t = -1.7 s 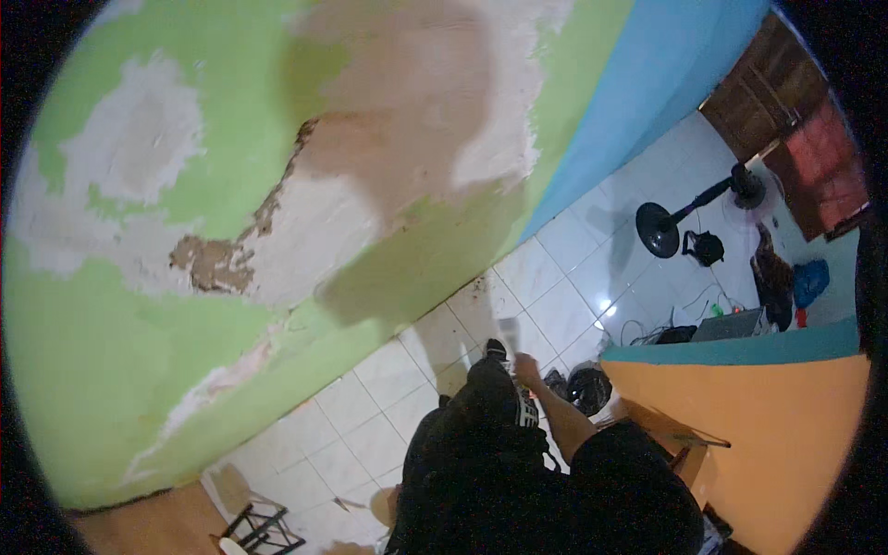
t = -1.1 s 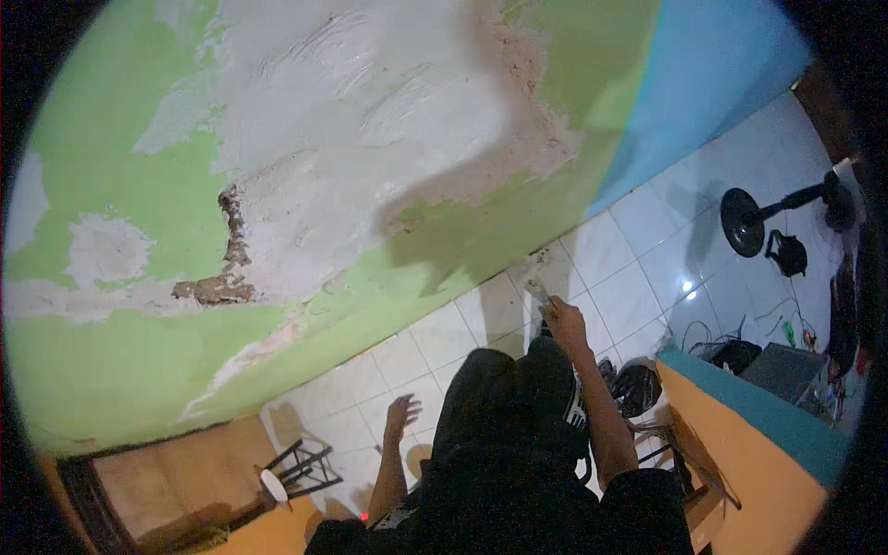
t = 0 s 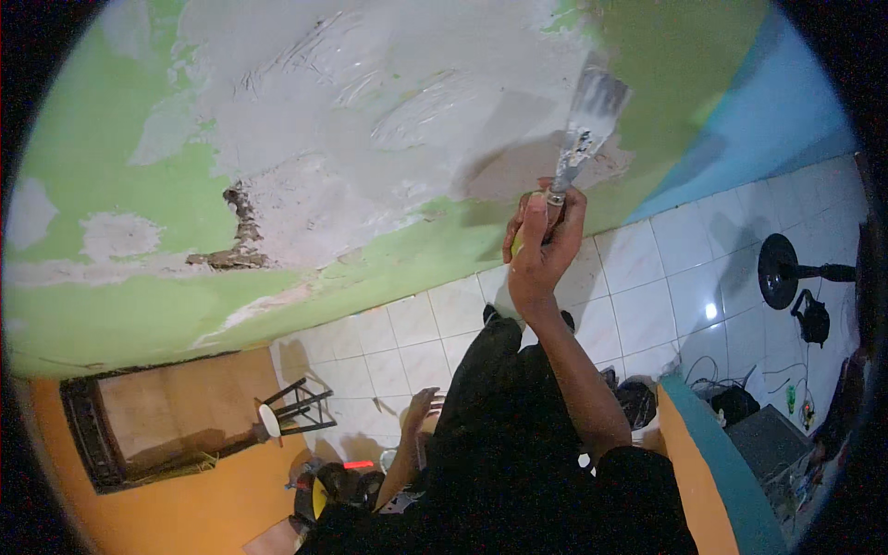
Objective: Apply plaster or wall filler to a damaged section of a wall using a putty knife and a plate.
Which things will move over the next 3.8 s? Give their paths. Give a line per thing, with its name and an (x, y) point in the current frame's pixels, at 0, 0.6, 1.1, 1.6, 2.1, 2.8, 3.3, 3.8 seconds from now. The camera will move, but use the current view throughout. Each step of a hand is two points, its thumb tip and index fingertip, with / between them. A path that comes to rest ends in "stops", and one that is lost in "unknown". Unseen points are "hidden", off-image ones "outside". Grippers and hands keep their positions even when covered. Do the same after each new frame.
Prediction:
metal putty knife with green-tipped handle: (574, 153) (358, 204) (353, 178) (338, 147) (376, 147) (311, 304) (418, 409) (468, 416)
left hand: (433, 390)/(440, 388) (438, 385)/(445, 384) (457, 383)/(464, 382) (459, 373)/(467, 369) (442, 390)/(449, 384) (424, 417)/(431, 412) (421, 403)/(428, 401) (408, 441)/(417, 439)
right hand: (536, 198)/(539, 185) (345, 261)/(358, 247) (326, 243)/(338, 229) (303, 228)/(312, 228) (332, 197)/(345, 226) (304, 339)/(320, 343) (409, 402)/(409, 413) (447, 412)/(441, 411)

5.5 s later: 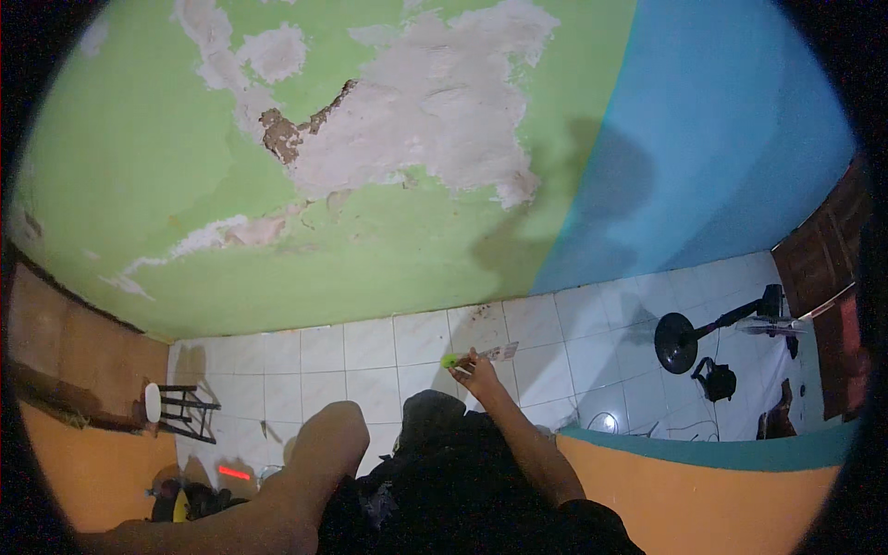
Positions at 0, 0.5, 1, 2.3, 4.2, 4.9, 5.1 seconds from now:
metal putty knife with green-tipped handle: (487, 355) (492, 359) (498, 365) (452, 205) (477, 188) (504, 223) (538, 339)
right hand: (475, 346)/(462, 357) (483, 349)/(472, 357) (485, 355)/(475, 365) (445, 216)/(443, 227) (490, 213)/(496, 211) (506, 239)/(511, 244) (530, 349)/(533, 356)

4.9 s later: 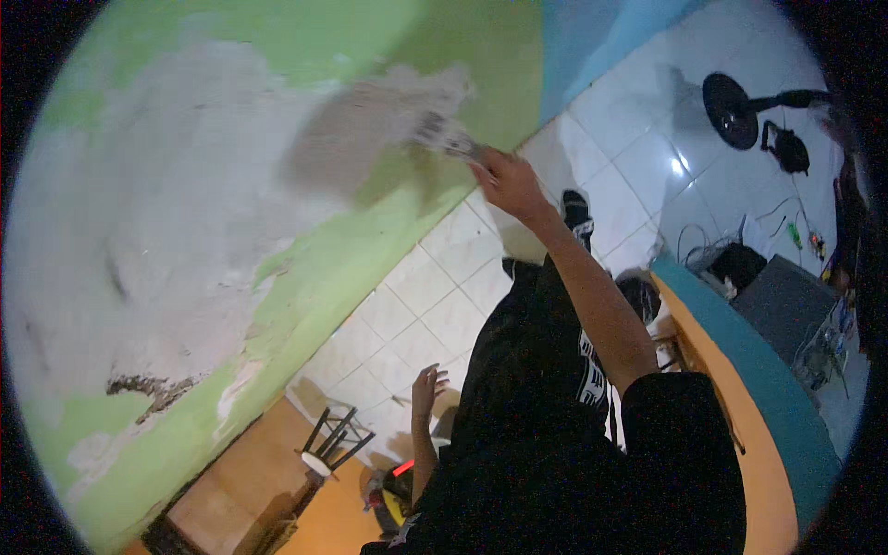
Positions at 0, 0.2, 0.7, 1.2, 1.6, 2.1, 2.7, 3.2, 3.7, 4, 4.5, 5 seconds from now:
metal putty knife with green-tipped handle: (457, 143) (591, 231) (636, 291) (575, 227) (596, 209) (620, 188) (645, 165) (597, 152) (678, 198) (680, 192) (671, 173) (674, 180)
left hand: (435, 369)/(439, 366) (432, 376)/(436, 370) (451, 367)/(455, 367) (405, 268)/(398, 265) (329, 202)/(329, 202) (316, 187)/(328, 189) (403, 232)/(426, 239) (483, 323)/(515, 326) (526, 351)/(530, 353) (532, 349)/(522, 341) (511, 312)/(525, 314) (542, 350)/(529, 346)
right hand: (477, 170)/(489, 167) (589, 253)/(595, 256) (638, 309)/(642, 315) (585, 250)/(587, 245) (562, 218)/(573, 213) (572, 159)/(579, 154) (635, 172)/(636, 167) (621, 170)/(625, 161) (685, 223)/(683, 221) (682, 209)/(682, 213) (683, 188)/(682, 193) (681, 194)/(684, 200)

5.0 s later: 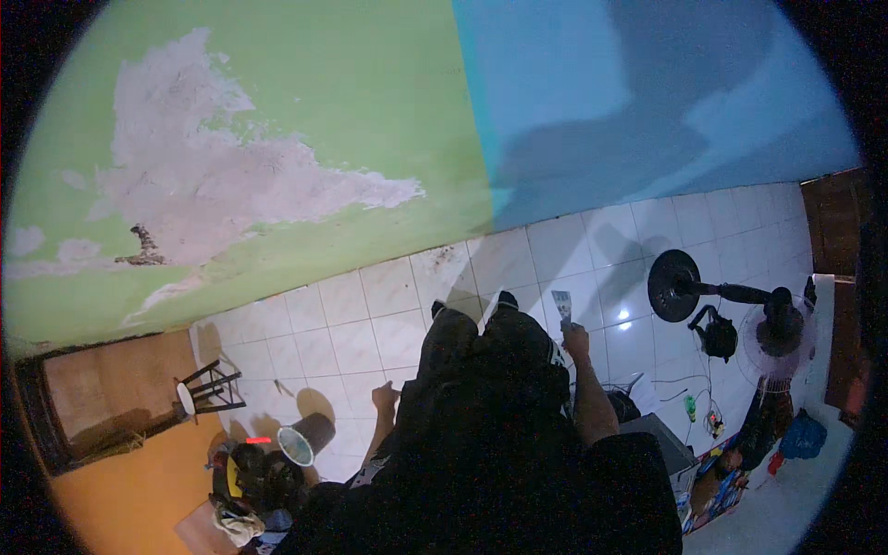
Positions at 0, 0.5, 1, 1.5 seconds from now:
metal putty knife with green-tipped handle: (565, 312) (495, 259) (568, 315) (477, 214)
left hand: (402, 388)/(394, 380) (383, 369)/(382, 372) (383, 378)/(384, 383) (390, 341)/(389, 344)
right hand: (563, 325)/(566, 331) (508, 278)/(517, 271) (566, 327)/(570, 332) (502, 251)/(516, 233)

